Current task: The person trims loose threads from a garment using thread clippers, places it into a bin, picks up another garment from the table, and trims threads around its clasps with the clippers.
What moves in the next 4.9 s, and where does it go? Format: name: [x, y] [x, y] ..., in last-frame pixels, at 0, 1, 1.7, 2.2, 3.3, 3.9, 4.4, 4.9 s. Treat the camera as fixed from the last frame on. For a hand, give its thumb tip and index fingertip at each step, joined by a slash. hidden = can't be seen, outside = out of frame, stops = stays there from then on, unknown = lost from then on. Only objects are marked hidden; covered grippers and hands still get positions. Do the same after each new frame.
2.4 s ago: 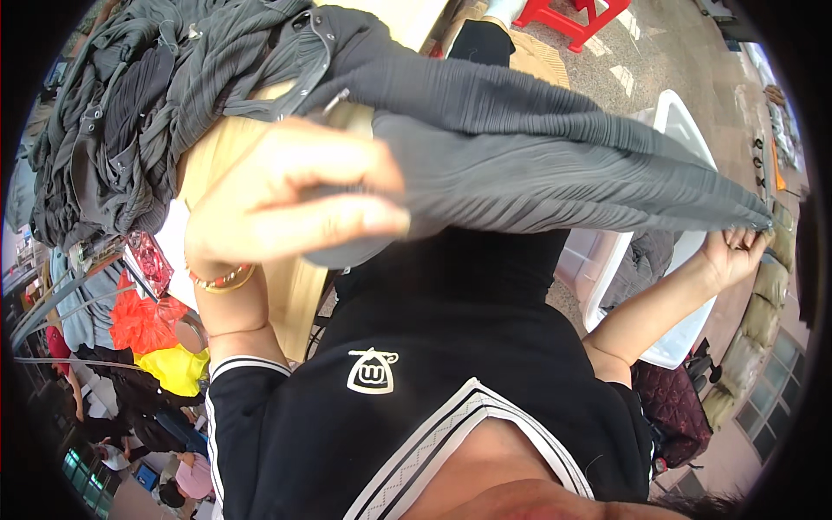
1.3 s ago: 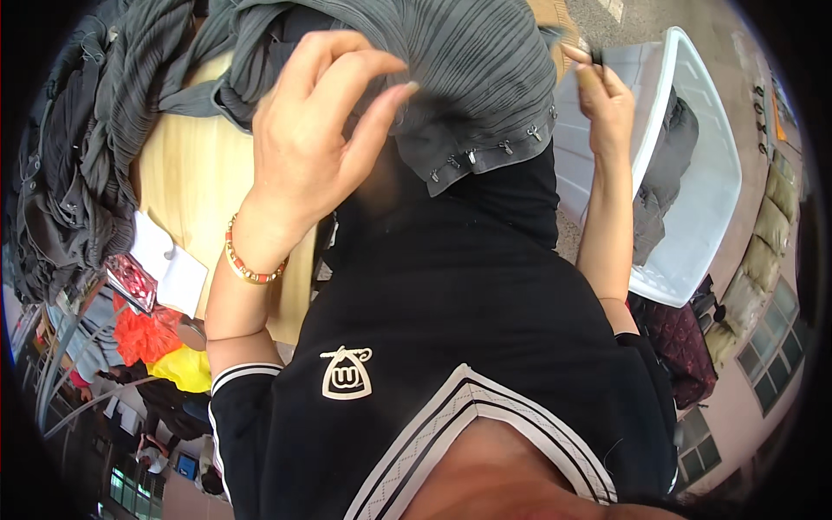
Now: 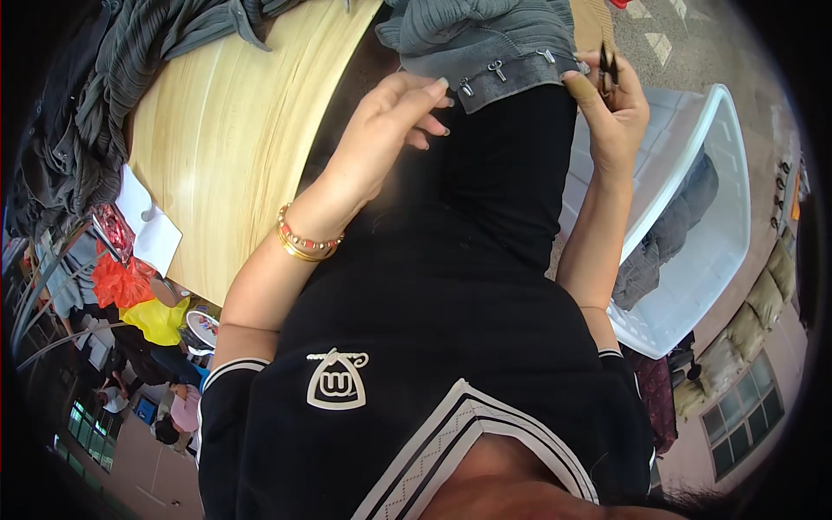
gray ribbed garment with metal clasps: [481, 42] [547, 61] [536, 61] [563, 68] [552, 70] [534, 45] [573, 37] [506, 56]
thread clippers: [607, 75] [634, 130] [609, 140] [587, 115] [605, 86] [605, 110] [599, 115] [573, 126]
left hand: [438, 88]/[444, 91] [508, 98]/[520, 75] [498, 84]/[492, 73] [524, 87]/[518, 80] [507, 25]/[509, 27] [493, 76]/[492, 63] [545, 83]/[551, 77] [477, 91]/[470, 89]
right hand: [561, 70]/[573, 49] [603, 119]/[607, 101] [569, 132]/[577, 113] [570, 123]/[597, 95] [587, 101]/[603, 76] [595, 123]/[607, 101] [584, 128]/[597, 104] [558, 141]/[570, 109]

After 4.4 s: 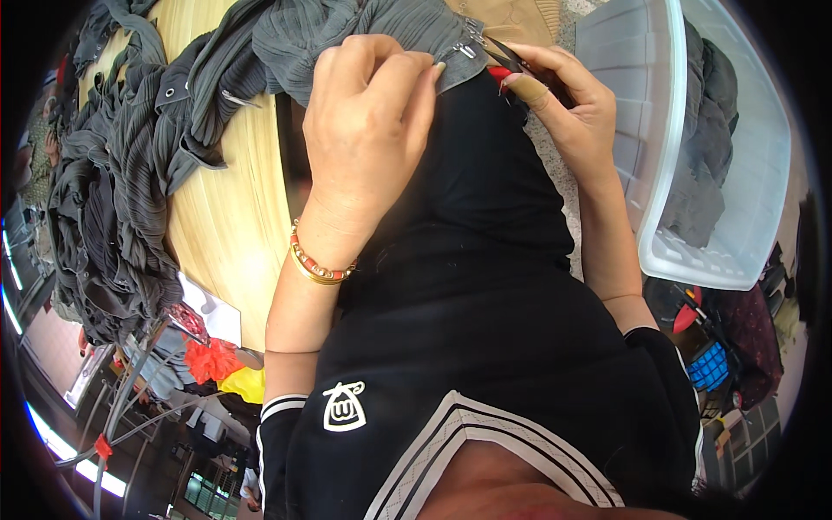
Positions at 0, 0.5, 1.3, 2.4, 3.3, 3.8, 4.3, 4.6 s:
gray ribbed garment with metal clasps: [383, 26] [379, 73] [381, 77] [399, 83] [391, 88] [407, 75] [401, 67] [400, 72]
thread clippers: [515, 61] [490, 91] [476, 94] [481, 86] [434, 119] [497, 106] [496, 84] [486, 88]
left hand: [426, 73]/[422, 65] [380, 118]/[376, 118] [389, 118]/[379, 115] [406, 119]/[405, 112] [383, 123]/[387, 109] [415, 127]/[389, 89] [438, 124]/[411, 112] [441, 122]/[422, 116]
right hand: [506, 85]/[506, 52] [484, 115]/[477, 77] [476, 113]/[462, 68] [488, 102]/[470, 59] [465, 132]/[436, 109] [503, 125]/[485, 82] [495, 100]/[472, 60] [498, 102]/[474, 64]

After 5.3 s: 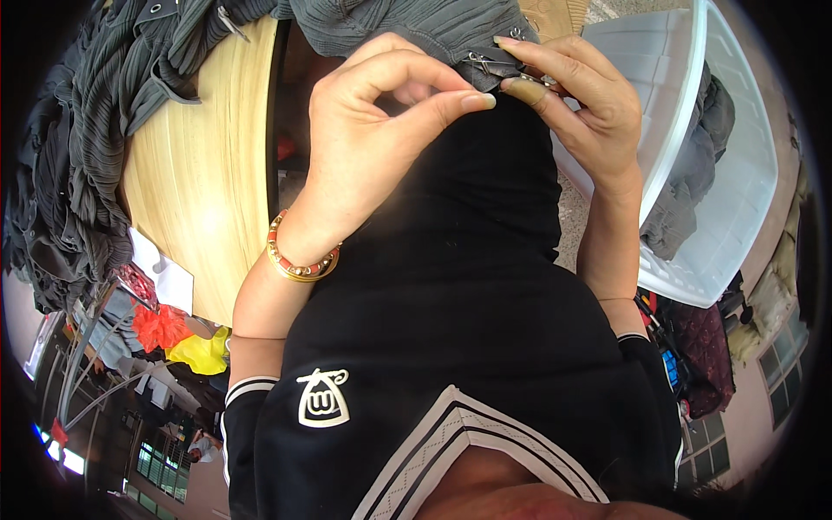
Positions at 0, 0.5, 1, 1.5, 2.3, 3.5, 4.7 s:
gray ribbed garment with metal clasps: [429, 23] [435, 26] hidden hidden outside outside [425, 43]
thread clippers: [520, 73] [517, 77] [516, 77] [516, 77] [572, 59] [542, 54] [549, 94]
right hand: [508, 88]/[505, 45] [508, 95]/[504, 53] [513, 94]/[510, 52] [514, 97]/[505, 53] [550, 77]/[564, 40] [536, 70]/[533, 33] [538, 110]/[532, 72]

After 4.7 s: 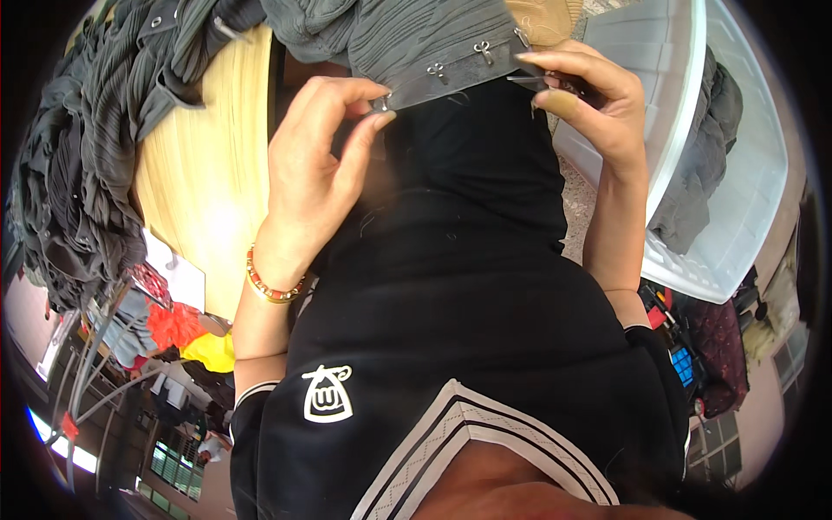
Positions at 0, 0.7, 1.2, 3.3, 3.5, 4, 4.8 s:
gray ribbed garment with metal clasps: [416, 39] [446, 37] [439, 36] [420, 8] [430, 6] [450, 18] [424, 25]
thread clippers: [543, 82] [548, 55] [525, 66] [554, 60] [549, 59] [536, 68] [557, 64]
left hand: [379, 118]/[379, 92] [428, 82]/[416, 56] [431, 80]/[417, 69] [480, 74]/[465, 62] [477, 74]/[482, 39] [473, 65]/[469, 56] [452, 95]/[456, 70]
right hand: [534, 100]/[524, 61] [537, 82]/[540, 34] [520, 88]/[516, 38] [541, 79]/[542, 34] [538, 79]/[538, 36] [532, 87]/[528, 44] [540, 78]/[540, 45]

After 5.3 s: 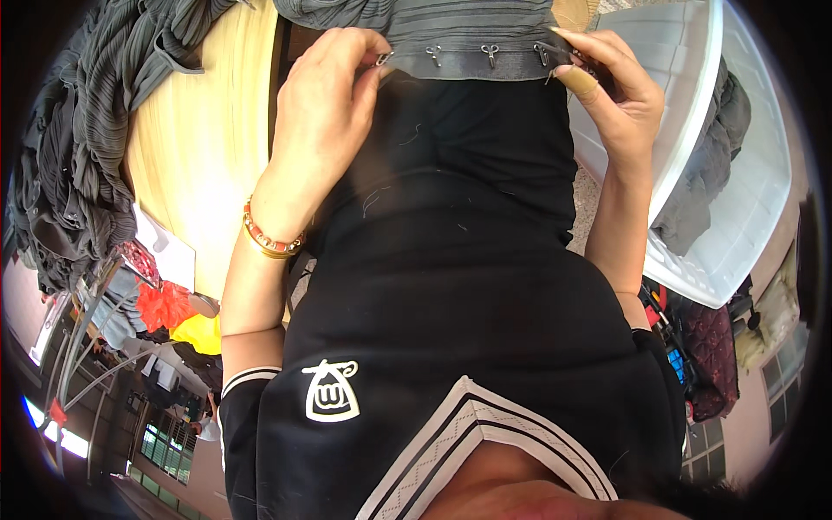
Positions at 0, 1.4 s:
gray ribbed garment with metal clasps: [442, 26] [480, 17]
thread clippers: [567, 55] [551, 61]
left hand: [373, 69]/[380, 46] [483, 62]/[477, 47]

